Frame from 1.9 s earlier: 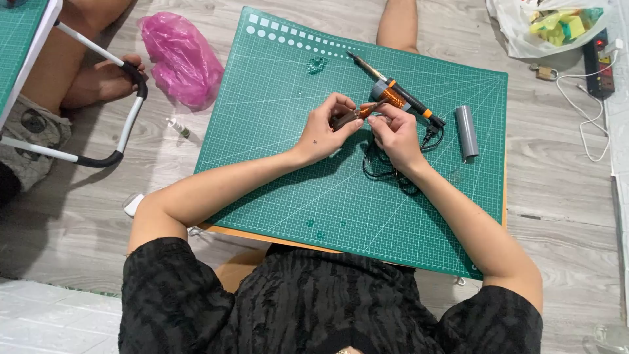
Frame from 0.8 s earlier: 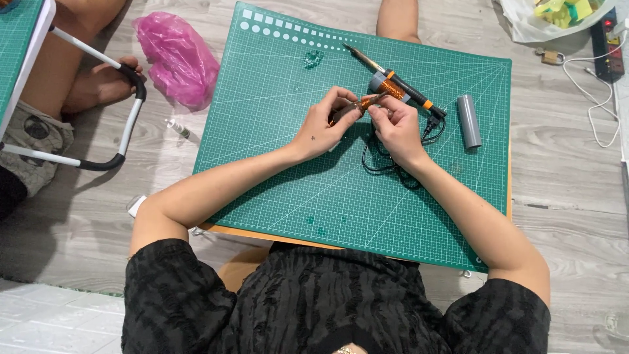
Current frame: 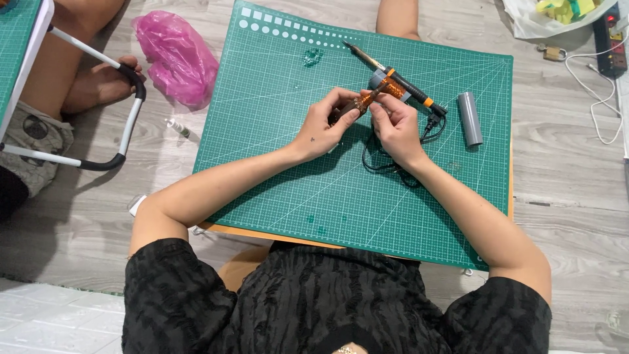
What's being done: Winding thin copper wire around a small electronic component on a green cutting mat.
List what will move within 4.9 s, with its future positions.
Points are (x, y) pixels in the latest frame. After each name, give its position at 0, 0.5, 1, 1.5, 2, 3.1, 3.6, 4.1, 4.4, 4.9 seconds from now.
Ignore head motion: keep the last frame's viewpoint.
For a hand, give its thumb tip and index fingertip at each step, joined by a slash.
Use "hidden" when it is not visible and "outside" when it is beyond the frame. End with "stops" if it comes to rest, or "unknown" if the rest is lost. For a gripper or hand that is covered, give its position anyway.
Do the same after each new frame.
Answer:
right hand: (375, 103)/(363, 91) (375, 101)/(363, 90) (375, 101)/(366, 99) (373, 99)/(364, 97) (373, 100)/(367, 99) (369, 102)/(368, 108) (376, 100)/(365, 97) (374, 101)/(364, 95) (375, 101)/(369, 101) (374, 105)/(362, 86)

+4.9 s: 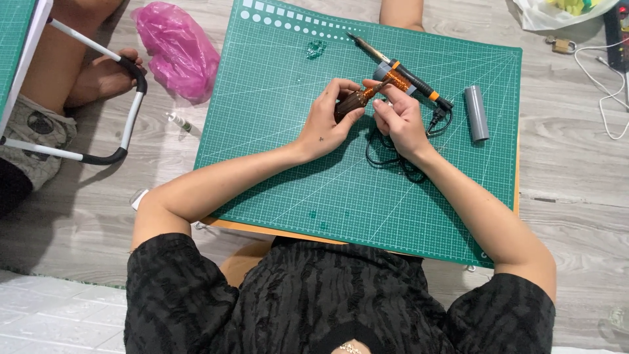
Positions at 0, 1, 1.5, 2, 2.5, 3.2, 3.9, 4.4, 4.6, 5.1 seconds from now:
left hand: (361, 107)/(359, 88) (363, 109)/(364, 87) (357, 99)/(369, 87) (360, 105)/(360, 89) (350, 118)/(363, 88) (360, 107)/(363, 89) (356, 100)/(364, 88) (359, 107)/(360, 90) (357, 102)/(365, 92) (364, 104)/(363, 93)
right hand: (378, 100)/(366, 80) (376, 95)/(368, 84) (376, 98)/(367, 81) (378, 94)/(370, 82) (376, 95)/(369, 87) (378, 94)/(370, 88) (377, 95)/(371, 93) stops

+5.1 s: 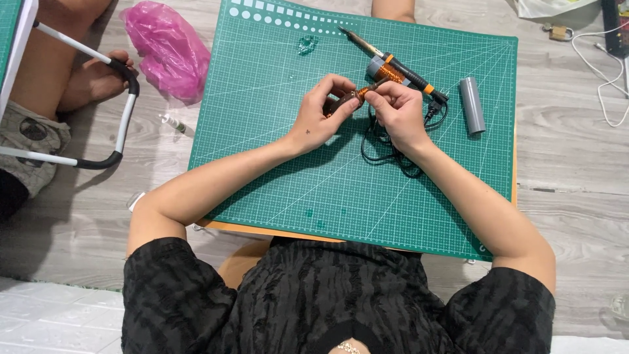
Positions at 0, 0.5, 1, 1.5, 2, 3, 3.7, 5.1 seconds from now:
left hand: (357, 100)/(356, 88) (352, 112)/(351, 89) (340, 120)/(355, 83) (359, 109)/(350, 92) (362, 111)/(356, 92) (354, 96)/(365, 95) (357, 102)/(358, 90) (359, 107)/(360, 97)
right hand: (369, 93)/(367, 92) (366, 92)/(367, 95) (366, 92)/(366, 95) (373, 90)/(360, 89) (372, 95)/(358, 80) (372, 93)/(362, 86) (371, 91)/(362, 90) (372, 99)/(360, 81)

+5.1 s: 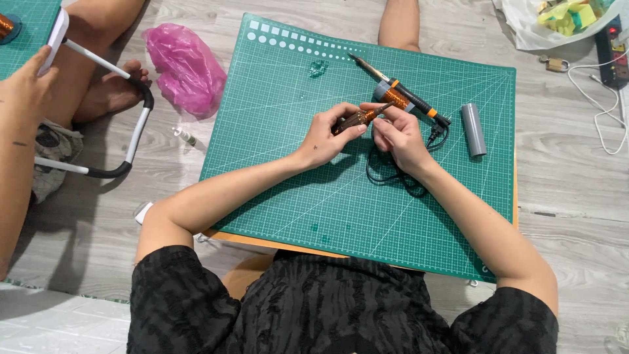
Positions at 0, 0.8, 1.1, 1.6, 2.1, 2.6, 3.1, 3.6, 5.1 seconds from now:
left hand: (364, 127)/(364, 117) (358, 132)/(363, 113) (355, 136)/(365, 114) (366, 128)/(358, 113) (364, 129)/(357, 112) (364, 129)/(358, 110) (363, 128)/(371, 106) (361, 124)/(365, 104) (360, 124)/(366, 101)
right hand: (376, 120)/(365, 102) (372, 116)/(366, 105) (369, 117)/(368, 109) (375, 114)/(362, 99) (369, 121)/(359, 97) (370, 118)/(361, 95) (365, 122)/(359, 97) (370, 117)/(369, 113) (372, 120)/(364, 115)

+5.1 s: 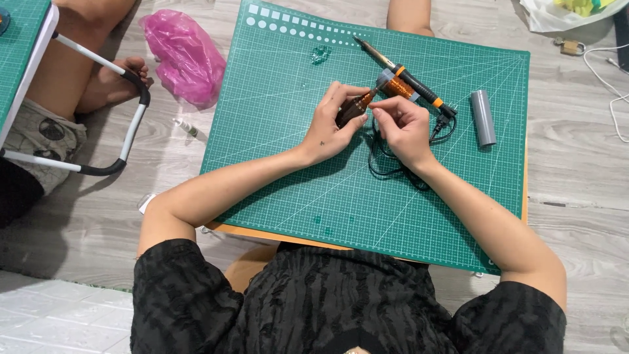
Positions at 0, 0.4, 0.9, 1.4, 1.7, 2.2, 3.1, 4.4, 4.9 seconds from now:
left hand: (365, 114)/(370, 90) (366, 116)/(373, 89) (365, 114)/(369, 92) (371, 123)/(370, 99) (360, 126)/(367, 103) (368, 125)/(370, 102) (366, 112)/(377, 94) (371, 115)/(370, 101) (371, 120)/(371, 98)
right hand: (377, 109)/(369, 105) (379, 103)/(376, 104) (379, 102)/(369, 91) (379, 106)/(378, 101) (379, 107)/(381, 106) (377, 104)/(381, 105) (384, 102)/(376, 94) (385, 105)/(377, 97) (383, 104)/(382, 104)

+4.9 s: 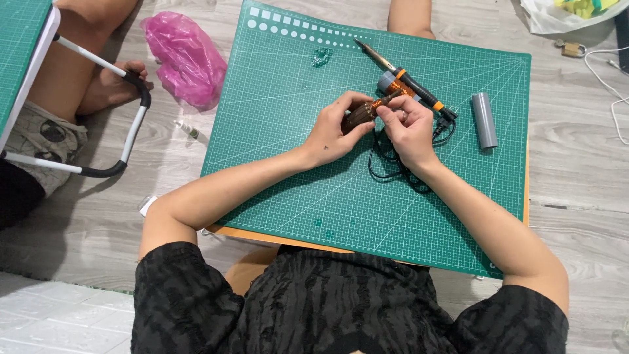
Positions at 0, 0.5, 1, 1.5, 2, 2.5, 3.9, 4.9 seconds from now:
right hand: (384, 106)/(383, 107) (380, 107)/(376, 101) (383, 106)/(370, 95) (377, 109)/(368, 87) (382, 108)/(374, 82) (380, 108)/(372, 90) (382, 108)/(375, 97) (380, 106)/(374, 95)

